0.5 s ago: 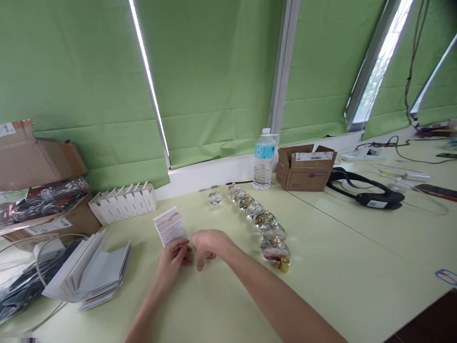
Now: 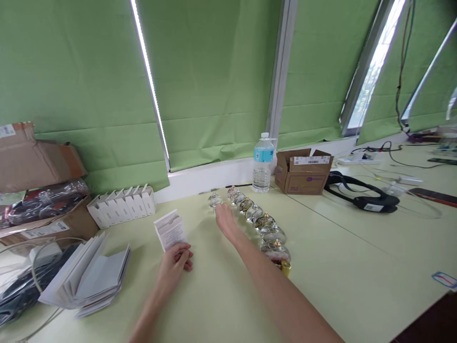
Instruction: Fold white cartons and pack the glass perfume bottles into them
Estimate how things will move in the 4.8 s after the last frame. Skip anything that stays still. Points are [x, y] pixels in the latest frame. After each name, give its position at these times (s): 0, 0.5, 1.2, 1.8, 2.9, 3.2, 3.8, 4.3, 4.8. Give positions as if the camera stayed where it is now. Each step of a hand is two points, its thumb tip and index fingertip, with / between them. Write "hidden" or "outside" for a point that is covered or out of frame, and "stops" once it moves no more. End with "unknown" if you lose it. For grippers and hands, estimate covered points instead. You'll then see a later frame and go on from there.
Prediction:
white printed carton: [171, 232] [171, 231] [169, 231] [184, 236] [189, 241] [187, 237] [185, 241] [182, 246] [182, 246]
white cardboard insert: hidden hidden hidden hidden [185, 210] [190, 192] [185, 238] [158, 225] [154, 231]
left hand: [192, 250]/[191, 249] [191, 250]/[191, 249] [173, 240]/[162, 232] [183, 244]/[183, 230] [185, 246]/[188, 233] [183, 243]/[178, 230] [168, 243]/[172, 240] [148, 236]/[140, 226] [154, 240]/[135, 225]
right hand: [211, 215]/[213, 210] [216, 210]/[220, 206] [194, 209]/[192, 210] [192, 223]/[192, 225] [191, 193]/[187, 196] [205, 178]/[202, 181] [187, 198]/[186, 202] [184, 223]/[181, 222] [183, 228]/[178, 224]

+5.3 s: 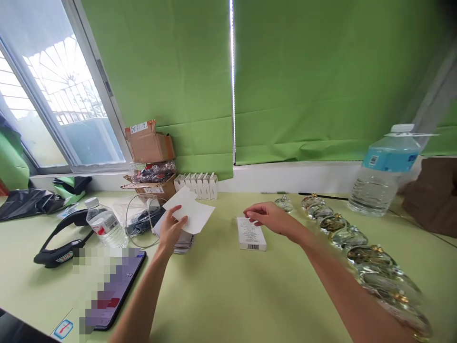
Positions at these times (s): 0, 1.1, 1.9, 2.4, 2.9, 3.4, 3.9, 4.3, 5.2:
white printed carton: [251, 234] [251, 234] [245, 230] [226, 221] [227, 219] [226, 216] [226, 215] [222, 189] [222, 189]
white cardboard insert: [186, 212] [177, 223] [181, 227] stops
left hand: [189, 216]/[182, 207] [168, 222]/[172, 213] [215, 236]/[218, 230] [220, 236]/[217, 225] [225, 240]/[226, 226] [218, 233]/[221, 230] [217, 235]/[218, 239] stops
right hand: [247, 213]/[244, 216] [252, 221]/[250, 225] [239, 237]/[252, 220] [233, 239]/[237, 210] [231, 237]/[234, 239] [227, 234]/[230, 246] [224, 234]/[224, 242] [222, 241]/[223, 226] [228, 233]/[236, 249]

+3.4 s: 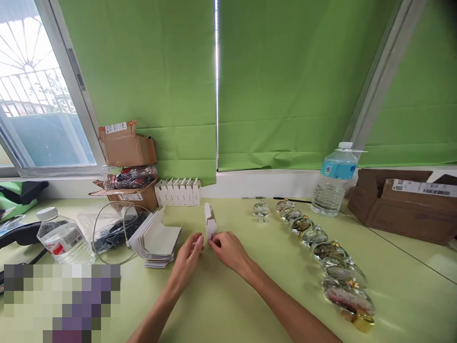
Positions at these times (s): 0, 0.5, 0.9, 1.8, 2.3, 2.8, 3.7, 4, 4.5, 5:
white printed carton: [210, 222] [210, 221] [205, 195] stops
left hand: [202, 241]/[205, 237] [201, 242]/[202, 247] [200, 242]/[201, 247] [202, 243]/[201, 249] [210, 250]/[207, 256] [221, 265]/[210, 277] [196, 250]/[204, 258] [194, 268]/[208, 268] [184, 267]/[191, 276] [188, 262]/[196, 272]
right hand: [211, 241]/[214, 253] [208, 242]/[208, 250] [206, 248]/[206, 233] [213, 240]/[220, 256] [240, 289]/[247, 306] [241, 298]/[245, 304] [240, 300]/[244, 305] [240, 297]/[245, 307] stops

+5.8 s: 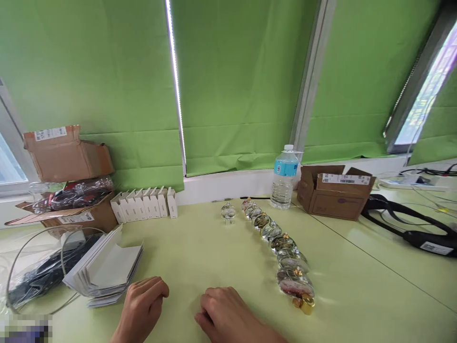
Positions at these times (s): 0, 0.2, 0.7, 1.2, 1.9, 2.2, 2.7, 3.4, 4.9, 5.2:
left hand: [155, 291]/[163, 304] [158, 292]/[166, 304] [159, 292]/[168, 302] [162, 294]/[172, 304] [165, 299]/[179, 305] [164, 298]/[179, 302] [164, 291]/[178, 295] [157, 285]/[169, 287] outside outside

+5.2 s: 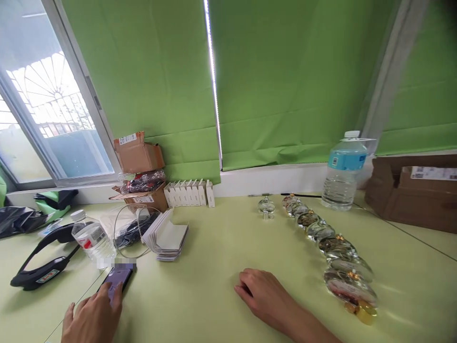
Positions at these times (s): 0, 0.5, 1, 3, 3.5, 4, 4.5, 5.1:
white printed carton: [210, 194] [210, 194] [210, 194] [219, 216] [227, 235] [236, 240] stops
white cardboard insert: [171, 233] [171, 233] [171, 233] [171, 233] [171, 233] [171, 233] [169, 227] [166, 219]
left hand: [125, 286]/[115, 284] [186, 224]/[187, 222] [206, 240]/[208, 236] unknown
right hand: [241, 286]/[246, 297] [241, 286]/[247, 299] [237, 273]/[242, 283] [214, 235]/[214, 229] [239, 242]/[232, 239] [262, 260]/[254, 239] [259, 256]/[252, 249] [257, 255]/[253, 255]

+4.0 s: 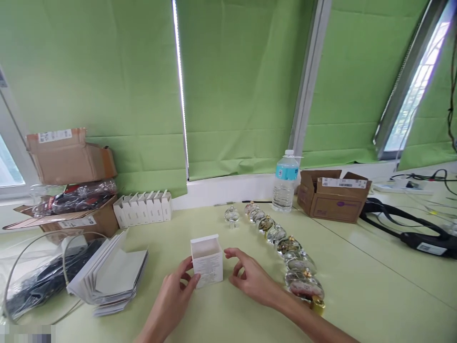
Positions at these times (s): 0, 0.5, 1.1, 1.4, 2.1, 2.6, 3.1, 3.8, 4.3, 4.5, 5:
white printed carton: [207, 261] [206, 264] [206, 264] [206, 264] [206, 264] [206, 264] [206, 264] [206, 264] [206, 264] [200, 266] [222, 288]
white cardboard insert: [119, 269] [114, 259] [110, 250] [110, 250] [128, 257] [184, 262] [210, 262] [212, 264] [234, 238] [227, 245] [232, 246]
left hand: [199, 274]/[199, 260] [146, 251]/[144, 244] [110, 262]/[109, 263] [111, 255]/[112, 254] [105, 249]/[101, 242] [147, 267]/[144, 257] [202, 309]/[198, 269] [203, 275]/[206, 262] [194, 269]/[189, 256] [203, 274]/[197, 249] [214, 285]/[205, 258]
right hand: [233, 278]/[225, 255] [231, 274]/[223, 266] [228, 273]/[224, 273] [230, 275]/[225, 276] [230, 276]/[226, 280] [227, 292]/[221, 293] [225, 278]/[219, 277] [229, 273]/[218, 272] [242, 246]/[234, 241] [236, 256]/[227, 250] [238, 259]/[232, 249]

